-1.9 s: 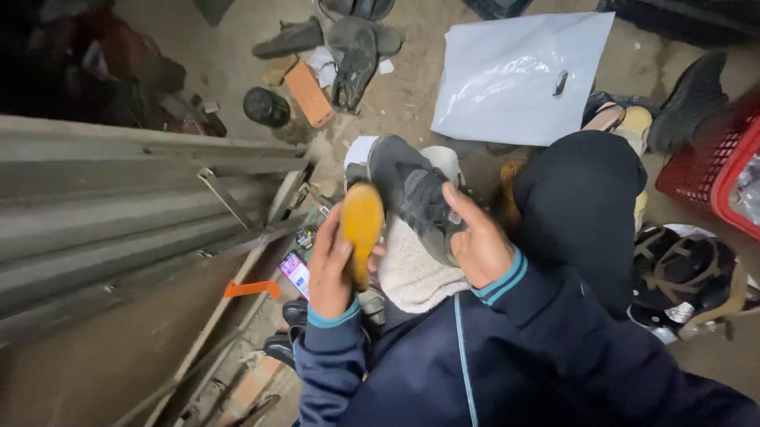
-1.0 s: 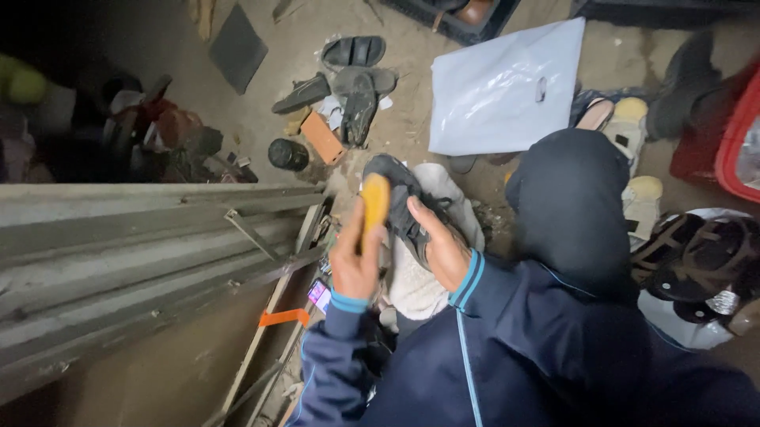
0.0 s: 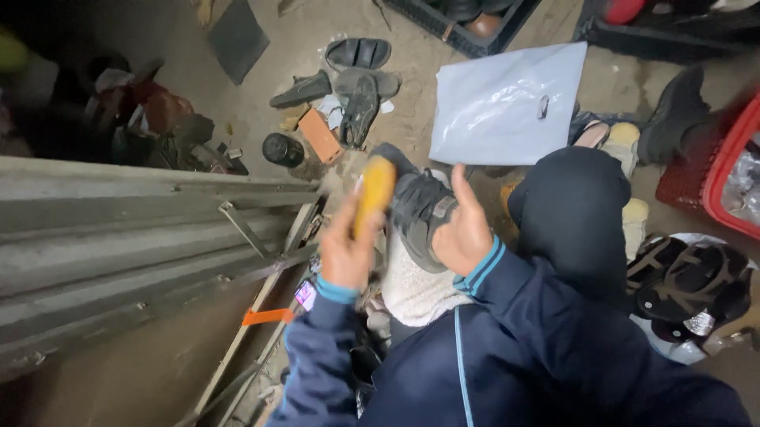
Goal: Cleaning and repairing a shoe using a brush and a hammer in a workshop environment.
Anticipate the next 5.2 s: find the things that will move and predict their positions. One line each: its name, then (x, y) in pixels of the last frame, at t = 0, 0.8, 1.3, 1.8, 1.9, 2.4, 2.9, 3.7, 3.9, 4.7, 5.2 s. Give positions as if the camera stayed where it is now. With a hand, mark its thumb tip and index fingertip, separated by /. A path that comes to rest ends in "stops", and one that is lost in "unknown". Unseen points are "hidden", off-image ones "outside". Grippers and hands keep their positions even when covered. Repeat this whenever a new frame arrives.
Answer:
yellow wooden shoe brush: (374, 195) (385, 208) (404, 256) (399, 235) (395, 231) (340, 205) (355, 242) (347, 219) (345, 217) (377, 243) (439, 273)
dark gray lace-up sneaker: (416, 208) (427, 200) (419, 184) (416, 184) (416, 187) (405, 229) (424, 243) (407, 236) (446, 220) (473, 234) (458, 239)
left hand: (386, 212)/(367, 186) (390, 225)/(370, 197) (406, 275)/(386, 242) (409, 253)/(384, 222) (404, 248)/(380, 219) (352, 220)/(323, 197) (359, 259)/(339, 238) (348, 237)/(338, 214) (345, 235)/(335, 210) (376, 267)/(360, 235) (436, 301)/(425, 258)
right hand: (455, 163)/(407, 176) (477, 153)/(415, 165) (484, 158)/(417, 160) (462, 153)/(414, 157) (461, 156)/(415, 160) (436, 187)/(401, 201) (440, 243)/(436, 253) (401, 272)/(400, 239) (430, 280)/(437, 246) (455, 295)/(482, 289) (483, 262)/(467, 248)

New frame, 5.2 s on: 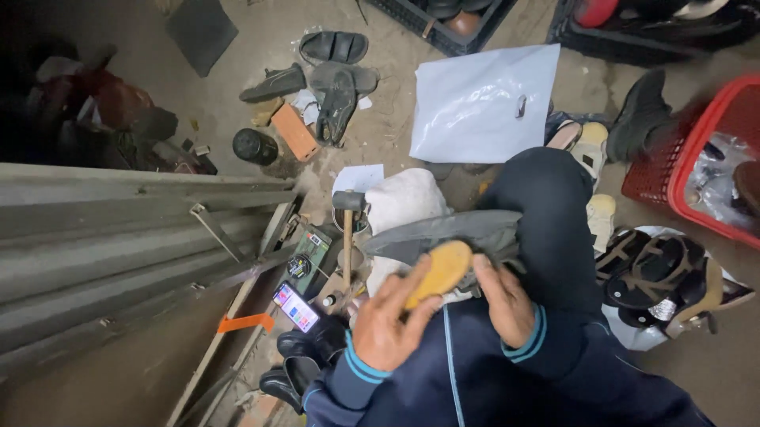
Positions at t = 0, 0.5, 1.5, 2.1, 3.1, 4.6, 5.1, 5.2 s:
yellow wooden shoe brush: (438, 273) (415, 256) (369, 241) (393, 259) (394, 238) (365, 235) (376, 266) (377, 248)
dark gray lace-up sneaker: (451, 237) (455, 218) (408, 243) (409, 230) (412, 240) (407, 219) (414, 215) (410, 233)
left hand: (435, 301)/(423, 258) (416, 286)/(394, 248) (373, 261)/(349, 227) (399, 280)/(381, 248) (402, 260)/(378, 225) (377, 258)/(343, 228) (384, 286)/(354, 257) (386, 269)/(353, 238)
right hand: (478, 260)/(459, 246) (457, 251)/(450, 216) (389, 183)/(406, 228) (400, 165)/(393, 170) (394, 179)/(394, 182) (407, 282)/(410, 230) (439, 204)/(429, 174) (417, 222)/(409, 211)

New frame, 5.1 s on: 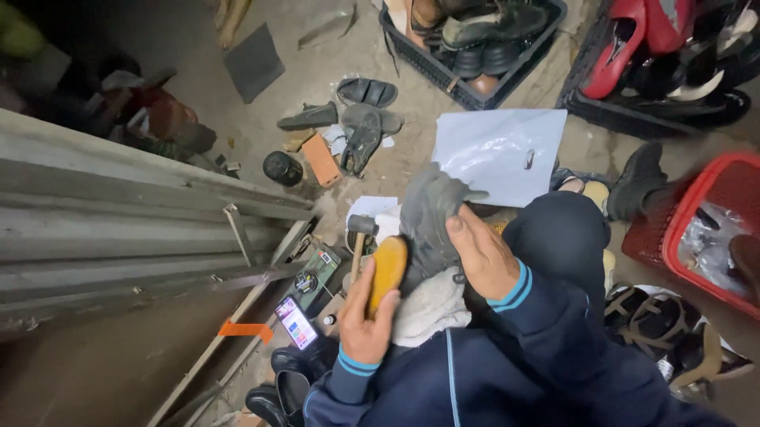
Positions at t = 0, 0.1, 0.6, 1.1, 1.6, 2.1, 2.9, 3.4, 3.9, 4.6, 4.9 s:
yellow wooden shoe brush: (387, 273) (391, 255) (381, 239) (378, 257) (399, 257) (406, 264) (404, 253) (403, 254) (392, 286) (398, 259) (386, 244)
dark gray lace-up sneaker: (427, 229) (423, 244) (433, 230) (442, 223) (451, 233) (448, 231) (442, 244) (444, 241) (430, 234) (429, 255) (430, 257)
left hand: (392, 293)/(369, 262) (397, 276)/(371, 242) (388, 258)/(361, 225) (383, 276)/(364, 246) (402, 277)/(387, 243) (409, 285)/(394, 250) (405, 276)/(391, 244) (406, 278)/(392, 247) (396, 307)/(378, 275) (392, 285)/(384, 255) (379, 266)/(372, 232)
right hand: (452, 218)/(444, 197) (431, 232)/(423, 226) (422, 262)/(435, 252) (440, 263)/(430, 260) (440, 296)/(442, 287) (434, 301)/(429, 292) (440, 315)/(447, 282) (439, 299)/(429, 265) (428, 257)/(415, 242) (434, 262)/(419, 258) (426, 263)/(413, 260)

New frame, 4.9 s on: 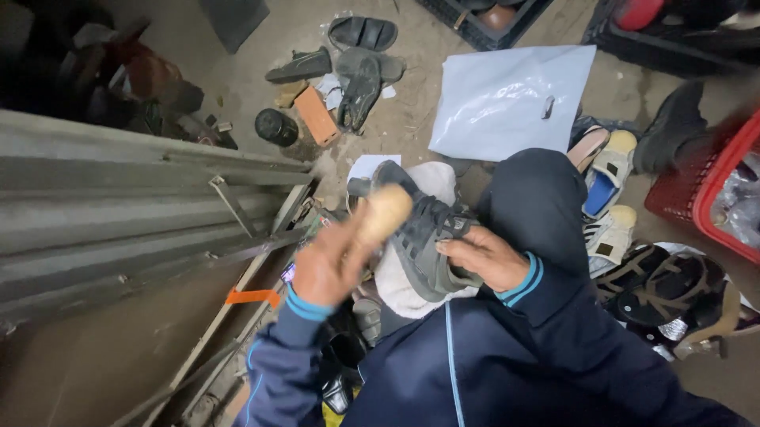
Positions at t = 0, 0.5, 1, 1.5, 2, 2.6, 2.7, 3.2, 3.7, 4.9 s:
yellow wooden shoe brush: (380, 219) (370, 215) (394, 260) (395, 252) (353, 201) (388, 171) (381, 170) (388, 209) (347, 180) (362, 227)
dark gray lace-up sneaker: (427, 232) (423, 219) (432, 216) (426, 219) (429, 221) (427, 221) (429, 218) (434, 222) (415, 220) (420, 230)
left hand: (373, 243)/(363, 207) (369, 240)/(359, 204) (398, 281)/(383, 249) (402, 272)/(385, 238) (361, 225)/(339, 198) (389, 198)/(375, 165) (381, 195)/(366, 163) (389, 233)/(373, 202) (358, 201)/(329, 167) (372, 239)/(347, 211)
right hand: (423, 240)/(409, 236) (432, 239)/(427, 236) (431, 225)/(416, 211) (418, 251)/(431, 257) (431, 247)/(440, 261) (440, 248)/(440, 249) (440, 248)/(438, 247) (447, 249)/(451, 267) (414, 234)/(408, 219) (422, 256)/(411, 238)

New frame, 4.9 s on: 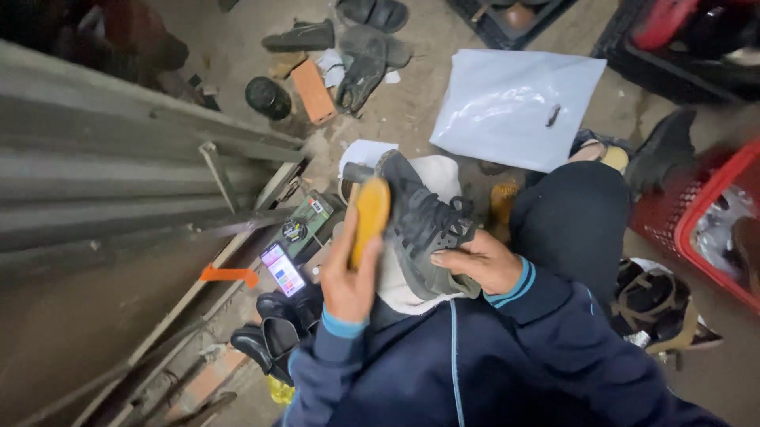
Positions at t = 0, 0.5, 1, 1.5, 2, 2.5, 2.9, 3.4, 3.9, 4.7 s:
yellow wooden shoe brush: (369, 218) (357, 214) (361, 228) (357, 181) (374, 195) (379, 238) (373, 263) (383, 247) (388, 243) (414, 245)
dark gray lace-up sneaker: (427, 228) (428, 236) (436, 243) (429, 224) (437, 216) (460, 234) (466, 254) (503, 196) (489, 208) (496, 218)
left hand: (379, 232)/(355, 200) (360, 235)/(346, 209) (352, 245)/(353, 224) (349, 204)/(346, 179) (359, 214)/(366, 186) (372, 259)/(371, 227) (367, 286)/(366, 248) (379, 268)/(372, 230) (388, 263)/(375, 228) (412, 270)/(402, 231)
right hand: (427, 254)/(417, 234) (436, 259)/(441, 249) (474, 279)/(460, 256) (466, 257)/(452, 240) (467, 237)/(449, 245) (451, 278)/(454, 249) (474, 274)/(478, 277) (474, 223)/(496, 191) (477, 251)/(498, 212) (472, 254)/(493, 263)

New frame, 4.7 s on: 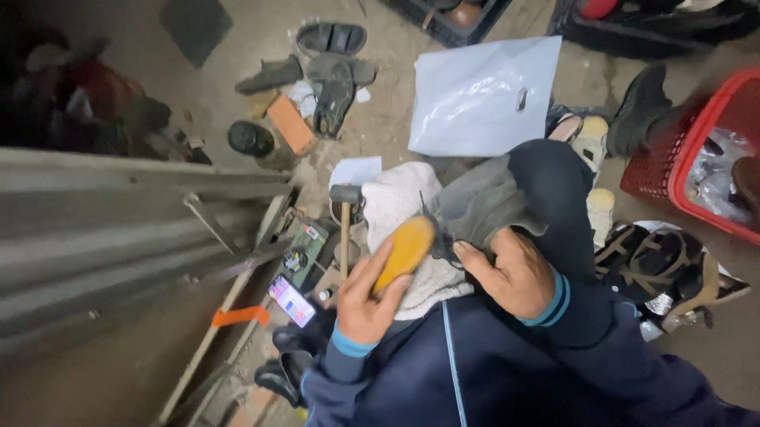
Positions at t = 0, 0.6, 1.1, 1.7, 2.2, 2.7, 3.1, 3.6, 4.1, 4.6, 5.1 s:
yellow wooden shoe brush: (403, 254) (380, 205) (400, 268) (397, 255) (414, 258) (413, 263) (425, 262) (382, 271) (419, 264) (415, 260) (379, 262)
dark gray lace-up sneaker: (477, 211) (463, 213) (470, 202) (475, 214) (474, 226) (472, 221) (467, 222) (468, 217) (463, 222) (476, 220) (475, 198)
left hand: (405, 278)/(388, 242) (411, 230)/(359, 172) (399, 294)/(394, 241) (399, 274)/(382, 241) (422, 284)/(396, 250) (419, 288)/(395, 246) (432, 290)/(407, 243) (390, 290)/(367, 253) (428, 291)/(402, 246) (423, 283)/(399, 244) (384, 280)/(363, 249)
right hand: (461, 251)/(484, 256) (469, 252)/(468, 236) (454, 226)/(460, 206) (467, 253)/(477, 253) (468, 259)/(475, 251) (460, 267)/(500, 278) (458, 267)/(494, 276) (464, 260)/(503, 270) (455, 268)/(493, 277) (468, 261)/(504, 269) (482, 212)/(477, 194)

